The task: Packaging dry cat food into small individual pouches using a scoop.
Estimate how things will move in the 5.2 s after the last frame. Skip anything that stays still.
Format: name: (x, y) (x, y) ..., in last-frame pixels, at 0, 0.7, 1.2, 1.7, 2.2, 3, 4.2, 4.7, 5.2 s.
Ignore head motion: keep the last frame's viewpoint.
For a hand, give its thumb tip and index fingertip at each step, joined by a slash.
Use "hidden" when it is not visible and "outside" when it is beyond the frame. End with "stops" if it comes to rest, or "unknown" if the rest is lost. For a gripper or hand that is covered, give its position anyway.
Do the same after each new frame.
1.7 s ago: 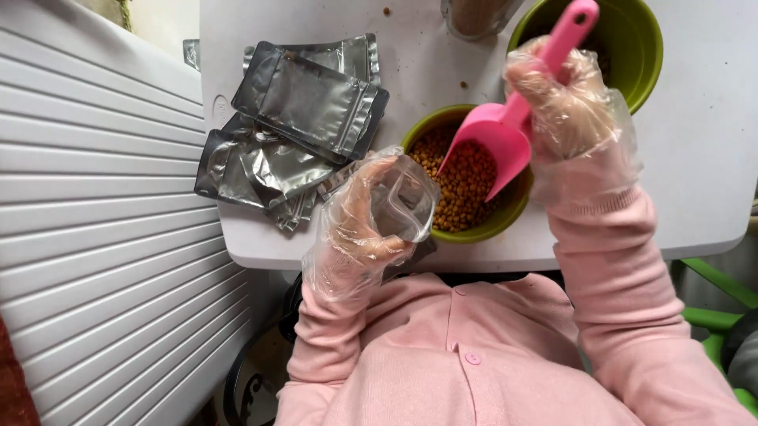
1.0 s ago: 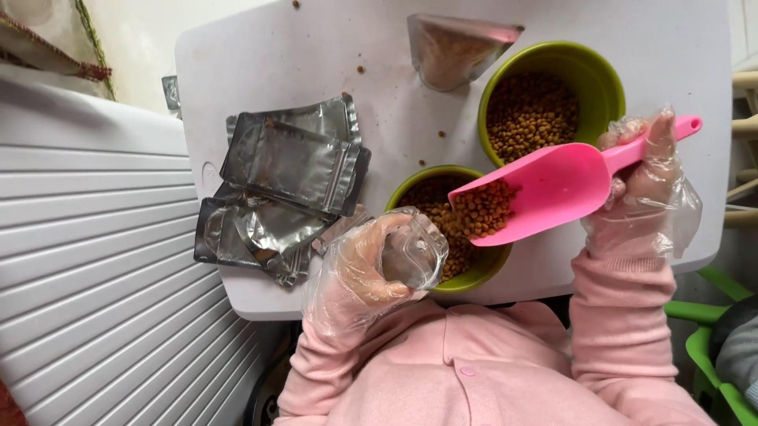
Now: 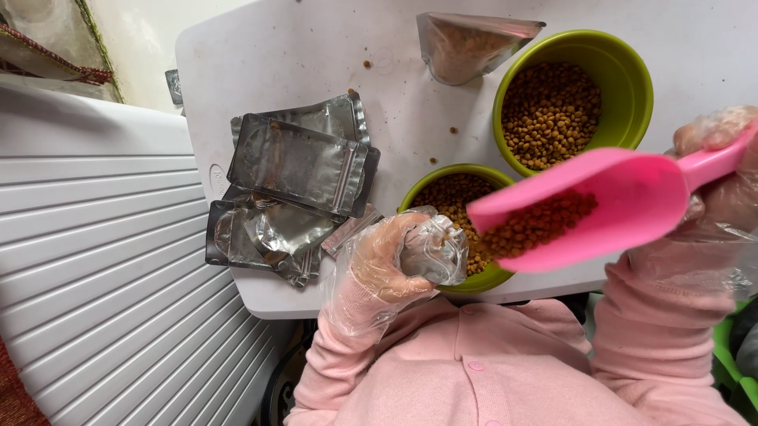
pink plastic scoop: (634, 199) (639, 189) (629, 189) (600, 205) (528, 221) (540, 348) stops
silver zip pouch with clear front: (432, 251) (435, 249) (432, 248) (431, 250) (418, 328) (458, 409) (484, 257) (433, 248) (375, 208)
left hand: (435, 275)/(428, 218) (437, 275)/(431, 218) (433, 277)/(429, 216) (430, 280)/(428, 219) (449, 362)/(395, 269) outside/(458, 400) (470, 330)/(448, 307) (409, 313)/(435, 291) (393, 269)/(440, 250)
right hand: (751, 122)/(709, 161) (715, 122)/(708, 151) (733, 135)/(689, 161) (717, 153)/(689, 168) (568, 198)/(601, 181) (442, 395)/outside (491, 305)/(515, 288) (485, 280)/(491, 267) (447, 264)/(447, 270)

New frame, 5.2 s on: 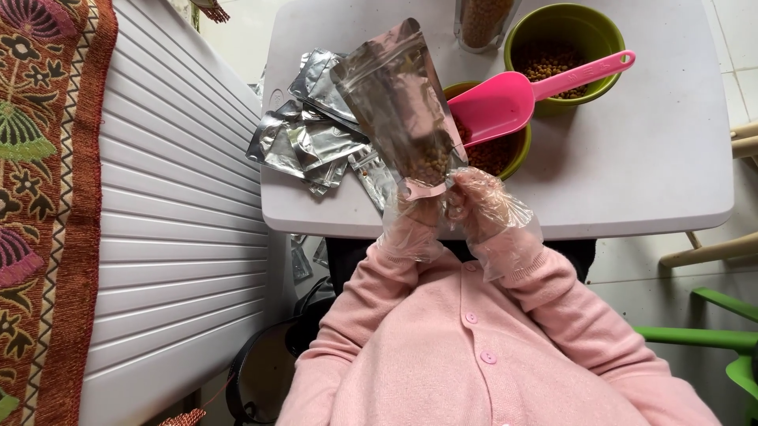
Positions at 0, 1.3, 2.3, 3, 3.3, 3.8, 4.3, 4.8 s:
silver zip pouch with clear front: (403, 112) (449, 107) (449, 106) (401, 119) (404, 110) (396, 116) stops
left hand: (407, 186)/(451, 170) (389, 190)/(449, 189) (363, 229)/(415, 210) (380, 231)/(421, 203) (377, 235)/(414, 203) (380, 243)/(409, 205) (386, 243)/(406, 202) (387, 248)/(398, 203)
right hand: (456, 172)/(456, 182) (475, 169)/(473, 182) (473, 163)/(464, 183) (426, 184)/(425, 176) (438, 187)/(443, 194) (433, 198)/(436, 193) (427, 199)/(423, 184) (432, 197)/(429, 188)

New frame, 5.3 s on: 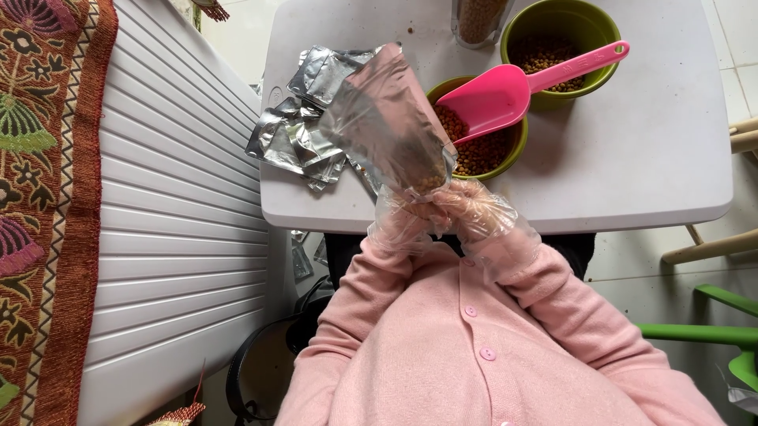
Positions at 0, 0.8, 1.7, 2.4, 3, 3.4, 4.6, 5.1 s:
silver zip pouch with clear front: (391, 123) (394, 137) (407, 109) (412, 100) (401, 103) (407, 104) (421, 109) (432, 112)
left hand: (394, 242)/(395, 198) (392, 247)/(381, 205) unknown
right hand: (428, 194)/(424, 189) (463, 172)/(465, 184) (462, 169)/(462, 188) (452, 172)/(441, 183) (446, 180)/(447, 166) (443, 180)/(452, 165) (430, 186)/(444, 173) (436, 192)/(445, 178)

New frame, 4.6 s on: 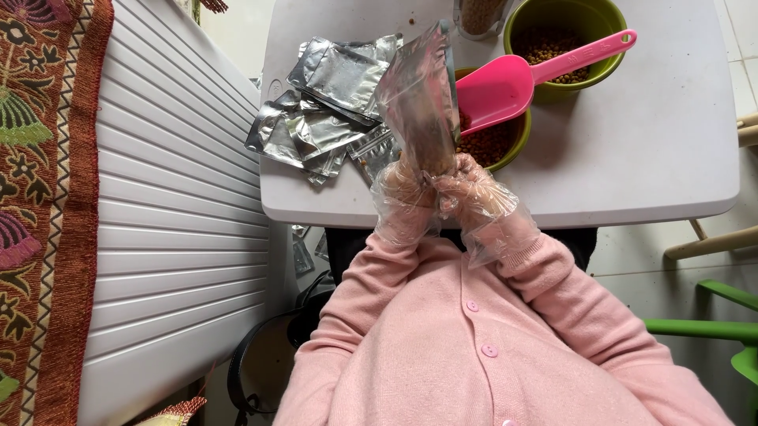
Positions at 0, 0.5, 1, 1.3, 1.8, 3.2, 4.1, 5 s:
silver zip pouch with clear front: (423, 102) (434, 104) (433, 130) (436, 142) (415, 118) (452, 119) (454, 121) (496, 128)
left hand: (377, 204)/(384, 209) (381, 207)/(387, 208) (385, 219)/(391, 218) (390, 222)/(396, 218) (441, 188)/(447, 180) (427, 164)/(434, 145) (429, 161)/(435, 147) (435, 173)/(449, 162)
right hand: (432, 180)/(447, 167) (438, 186)/(447, 172) (440, 205)/(450, 181) (437, 206)/(449, 183) (447, 183)/(453, 165) (492, 154)/(486, 147) (475, 155)/(491, 121) (468, 163)/(484, 132)

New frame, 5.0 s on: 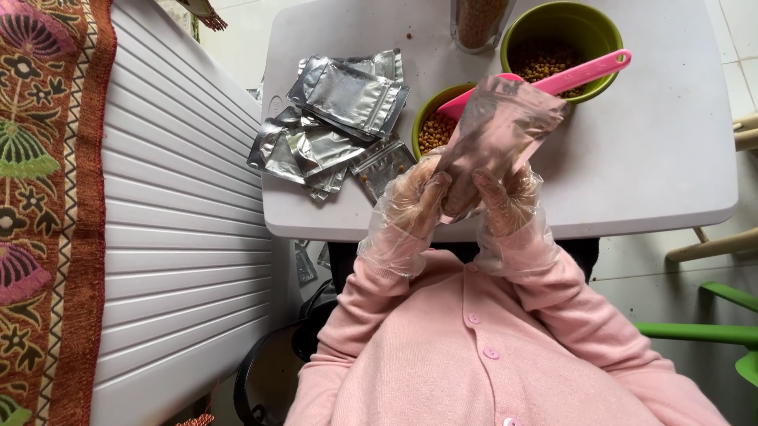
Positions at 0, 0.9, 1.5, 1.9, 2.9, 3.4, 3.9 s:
pink plastic scoop: (539, 88) (539, 88) (539, 88) (525, 88) (550, 72) (535, 97) (530, 96)
silver zip pouch with clear front: (495, 142) (460, 114) (420, 165) (411, 150) (403, 159) (414, 156) (452, 130)
left hand: (436, 187)/(449, 176) (446, 115)/(448, 94) (437, 168)/(443, 149) (381, 146)/(386, 133) (375, 144)/(375, 142) (383, 147)/(384, 140) (433, 106)/(433, 123)
right hand: (468, 177)/(484, 146) (455, 135)/(469, 97) (507, 143)/(491, 134) (588, 82)/(554, 79) (614, 41)/(590, 74) (562, 74)/(566, 88) (547, 75)/(551, 85)

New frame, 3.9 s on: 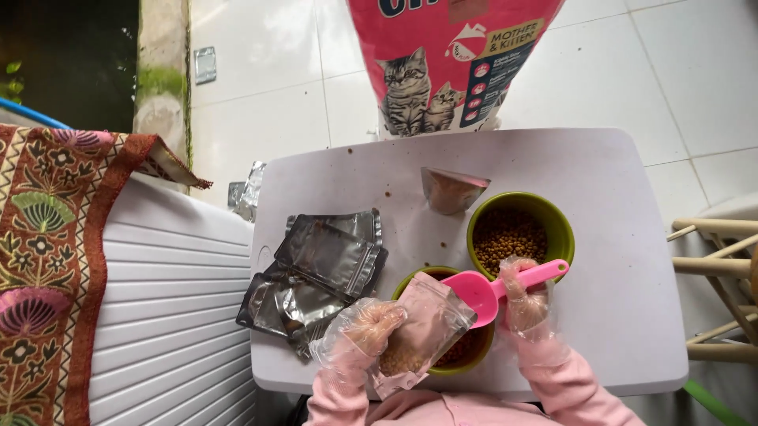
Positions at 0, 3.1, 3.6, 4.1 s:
pink plastic scoop: (491, 291) hidden (523, 278) (493, 269)
silver zip pouch with clear front: (420, 331) (416, 335) (415, 337) (424, 307)
left hand: (403, 312)/(405, 316) (399, 317)/(404, 312) (395, 314)/(391, 331) (398, 317)/(409, 301)

